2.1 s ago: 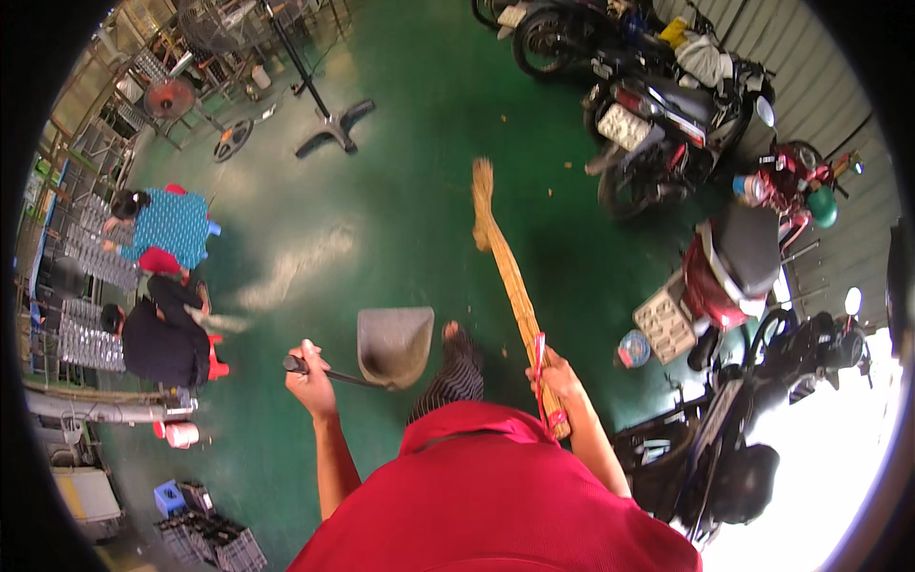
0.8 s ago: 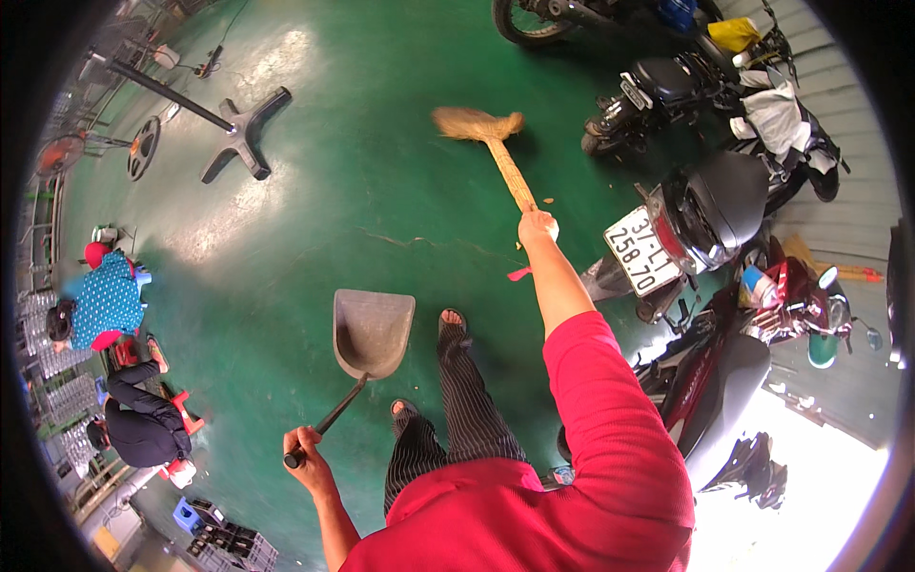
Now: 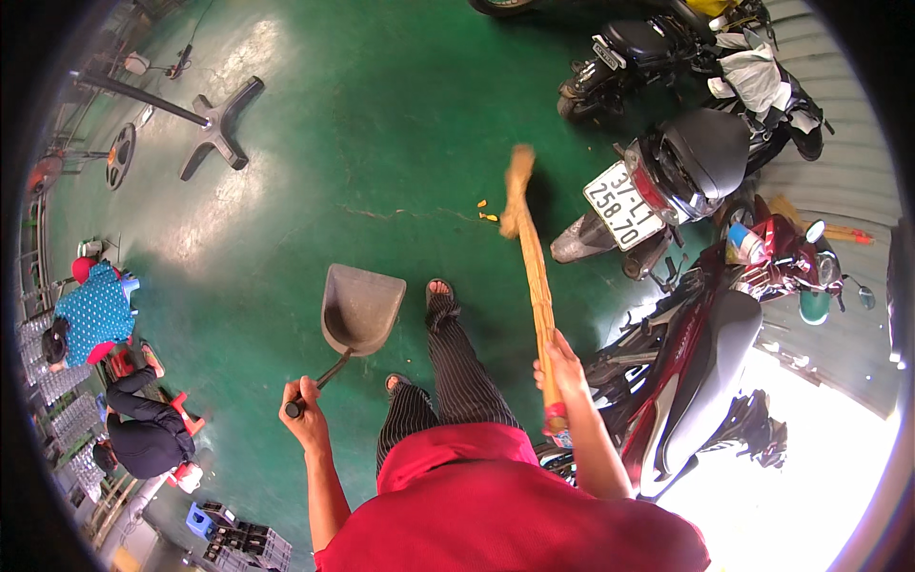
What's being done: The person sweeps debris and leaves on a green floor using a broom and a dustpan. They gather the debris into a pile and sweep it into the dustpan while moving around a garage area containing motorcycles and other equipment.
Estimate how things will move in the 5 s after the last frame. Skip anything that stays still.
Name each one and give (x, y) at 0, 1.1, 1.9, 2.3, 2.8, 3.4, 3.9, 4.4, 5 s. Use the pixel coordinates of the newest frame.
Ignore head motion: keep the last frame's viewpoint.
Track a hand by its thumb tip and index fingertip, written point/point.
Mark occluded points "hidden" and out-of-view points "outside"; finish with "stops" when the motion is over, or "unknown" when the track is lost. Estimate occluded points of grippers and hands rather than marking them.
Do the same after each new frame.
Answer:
straw broom with red strap: (532, 257) (581, 163) (479, 347) (457, 430) (459, 487) (391, 544) outside outside (229, 537)
gray long-handled dustpan: (360, 312) (407, 247) (371, 425) (358, 503) (366, 571) outside outside outside outside
small yellow dry leaves: (488, 213) (343, 533) stops
left hand: (303, 380)/(312, 390) (341, 337)/(346, 350) (300, 474)/(308, 477) (301, 525)/(308, 526) outside outside outside outside outside
right hand: (549, 344)/(556, 329) (569, 185)/(575, 186) (490, 413)/(499, 385) (484, 485)/(487, 461) (503, 522)/(500, 502) (414, 553)/(411, 545) outside (324, 571)/(311, 566) (242, 537)/(232, 532)

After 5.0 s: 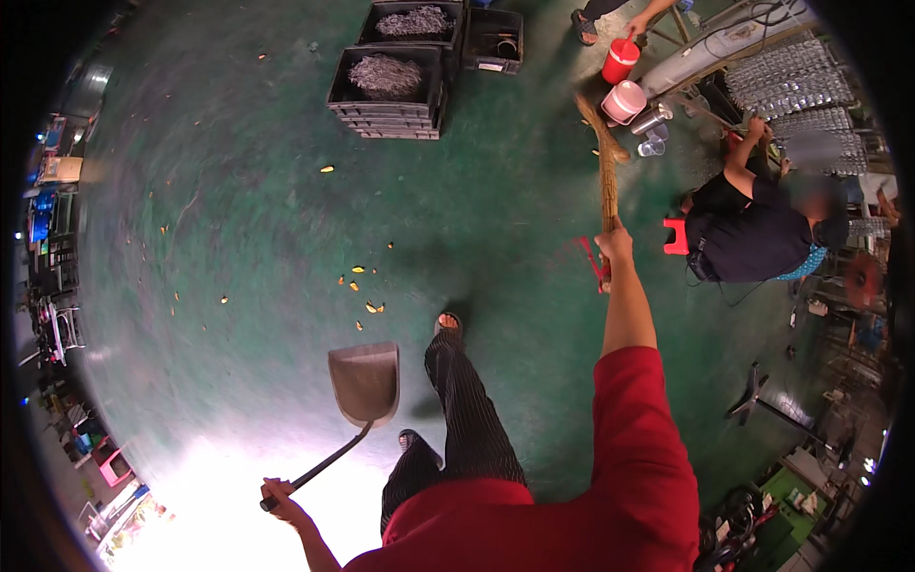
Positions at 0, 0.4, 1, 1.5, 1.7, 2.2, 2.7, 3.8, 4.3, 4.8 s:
straw broom with red strap: (608, 179) (586, 184) (390, 301) (326, 335) (405, 426) (384, 493) (258, 362) (241, 206) (199, 237) (218, 248)
gray long-handled dustpan: (365, 385) (352, 328) (279, 323) (231, 348) (228, 369) (221, 407) (184, 372) (179, 323) (178, 341) (192, 363)
left hand: (264, 480)/(280, 487) (240, 424)/(254, 434) (176, 364)/(187, 368) (163, 348)/(173, 356) (161, 360)/(169, 368) (136, 390)/(143, 388) (128, 382)/(137, 386) (135, 375)/(147, 381) (140, 407)/(153, 409) (159, 425)/(171, 428)
right hand: (602, 238)/(616, 216) (585, 242)/(592, 221) (401, 383)/(416, 349) (338, 449)/(351, 419) (374, 502)/(397, 488) (366, 501)/(364, 501) (243, 383)/(250, 380) (243, 227)/(246, 229) (233, 240)/(235, 245) (237, 232)/(244, 229)

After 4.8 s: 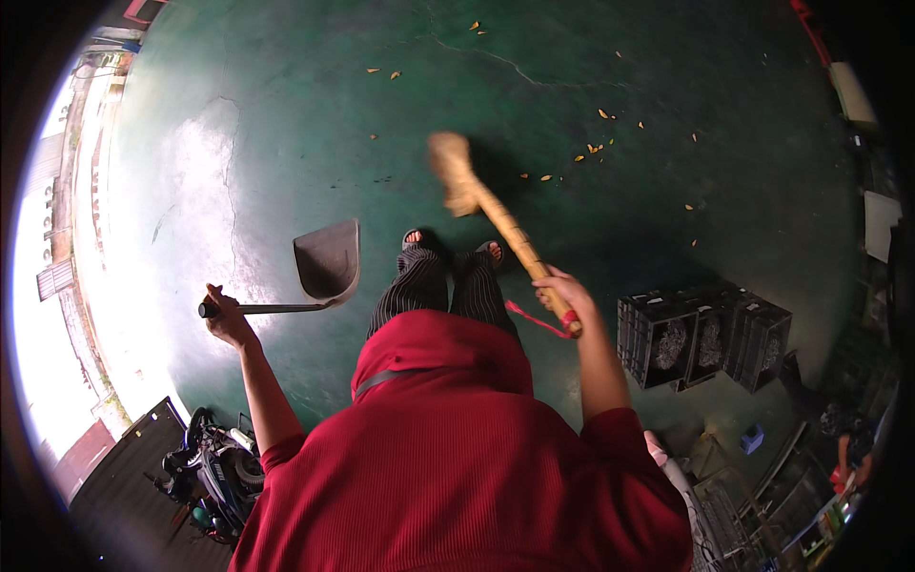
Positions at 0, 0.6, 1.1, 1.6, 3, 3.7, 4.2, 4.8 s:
straw broom with red strap: (499, 217) (534, 184) (372, 124) (529, 32) outside outside outside hidden
gray long-handled dustpan: (327, 263) (343, 267) (315, 260) (277, 189) outside outside hidden hidden
left hand: (210, 285)/(222, 289) (219, 299)/(229, 300) (217, 310)/(227, 311) (192, 241)/(204, 244) outside/(223, 6) outside unknown
right hand: (536, 283)/(536, 267) (561, 266)/(560, 265) (403, 147)/(404, 141) (527, 50)/(533, 58) outside outside outside unknown

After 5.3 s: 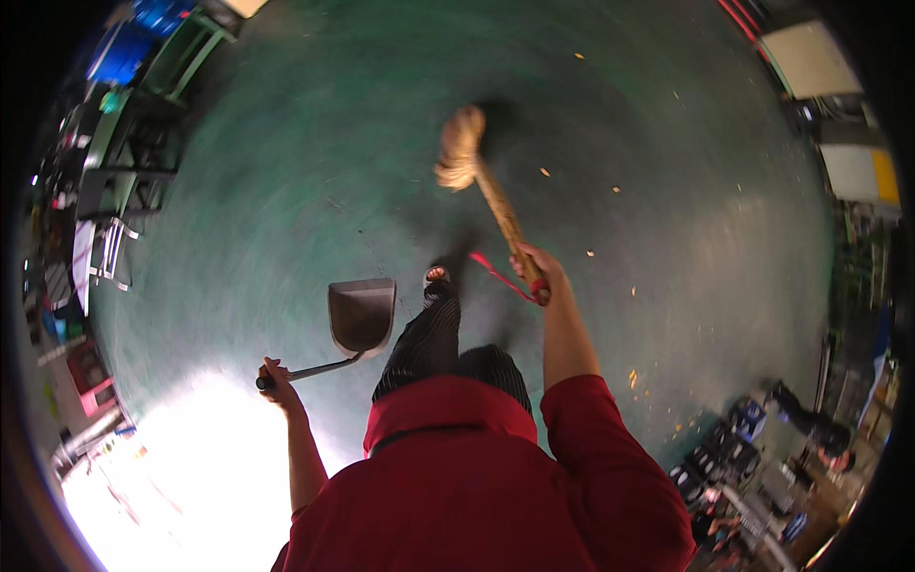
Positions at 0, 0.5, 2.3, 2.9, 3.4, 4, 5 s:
straw broom with red strap: (495, 197) (654, 287) (655, 36) (760, 105) (741, 3) outside (773, 50)
gray long-handled dustpan: (362, 317) (408, 250) (604, 15) outside outside outside outside
left hand: (266, 358)/(279, 365) (282, 247)/(291, 260) outside outside outside outside outside
right hand: (518, 242)/(516, 254) (638, 318)/(633, 323) (663, 57)/(660, 63) (756, 104)/(756, 104) (743, 9)/(741, 8) outside (770, 48)/(769, 47)

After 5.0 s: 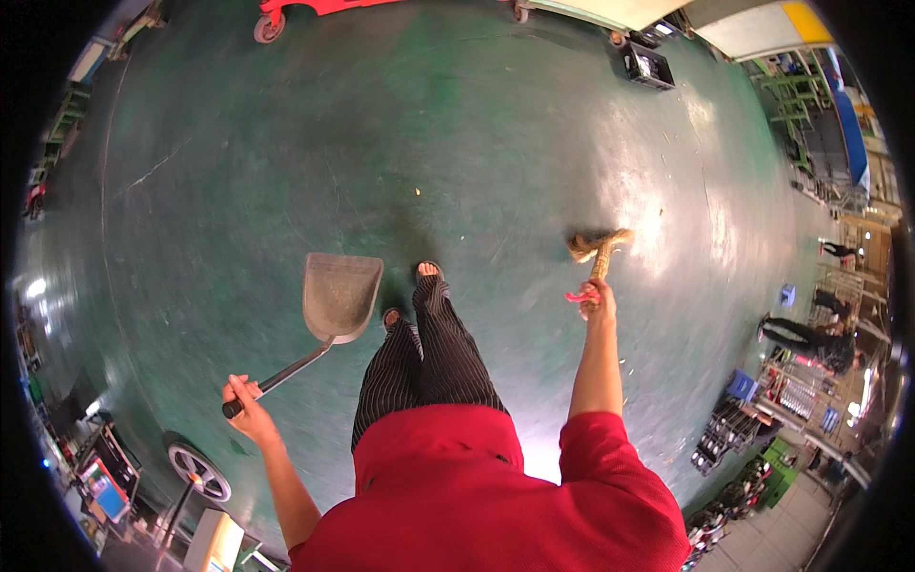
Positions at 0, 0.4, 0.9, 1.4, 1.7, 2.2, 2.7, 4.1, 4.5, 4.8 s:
straw broom with red strap: (600, 263) (457, 290) (520, 308) (667, 378) (691, 291) (600, 15) (742, 172) (778, 139) (791, 204) (791, 154)
gray long-handled dustpan: (342, 297) (334, 347) (392, 369) (487, 398) (540, 417) (515, 207) (699, 103) (774, 83) (777, 91) (782, 103)
small yellow dry leaves: (631, 289) (631, 289) (631, 289) (631, 289) (631, 289) (631, 289) (631, 289) (720, 158) (719, 245) (652, 286)
left hand: (235, 381)/(249, 384) (243, 386)/(255, 389) (276, 395)/(286, 395) (313, 484)/(324, 470) (341, 544)/(353, 518) (283, 311)/(315, 328) outside/(675, 19) (775, 47)/(772, 50) (777, 57)/(774, 59) (784, 68)/(781, 70)
right hand: (591, 280)/(588, 284) (502, 381)/(493, 361) (557, 383)/(549, 371) (652, 437)/(648, 443) (686, 394)/(683, 403) (620, 68)/(614, 77) (736, 223)/(731, 229) (781, 164)/(777, 162) (791, 208)/(788, 209) (794, 166)/(787, 165)

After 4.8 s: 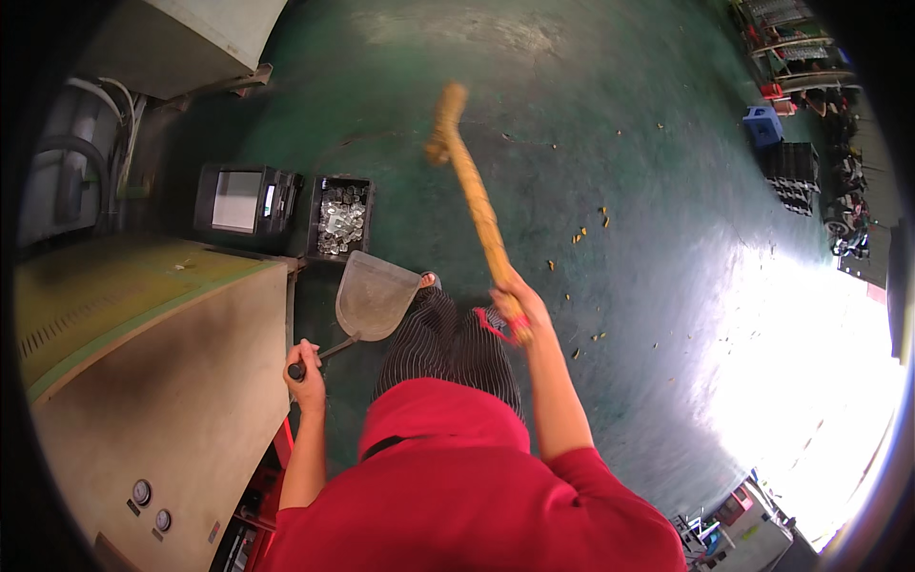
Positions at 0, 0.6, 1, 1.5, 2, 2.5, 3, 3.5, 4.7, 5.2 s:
straw broom with red strap: (479, 207) (604, 233) (632, 318) (639, 337) (669, 357) (578, 474) (676, 346) (689, 350) (725, 348) (701, 407)
gray long-handled dustpan: (375, 297) (444, 308) (506, 320) (564, 314) (599, 322) (642, 318) (705, 283) (725, 289) (746, 336) (754, 338)
left hand: (305, 342)/(317, 352) (353, 359)/(362, 367) (406, 340)/(411, 349) (482, 330)/(480, 339) (559, 294)/(549, 303) (660, 252)/(646, 260) (724, 225)/(713, 231) (753, 243)/(743, 244) (777, 299)/(770, 302) (780, 303)/(773, 305)
right hand: (502, 281)/(500, 261) (610, 279)/(601, 283) (620, 394)/(620, 377) (651, 399)/(651, 384) (653, 431)/(662, 414) (548, 498)/(547, 504) (653, 347)/(652, 350) (649, 389)/(654, 390) (703, 376)/(704, 370) (684, 423)/(683, 424)

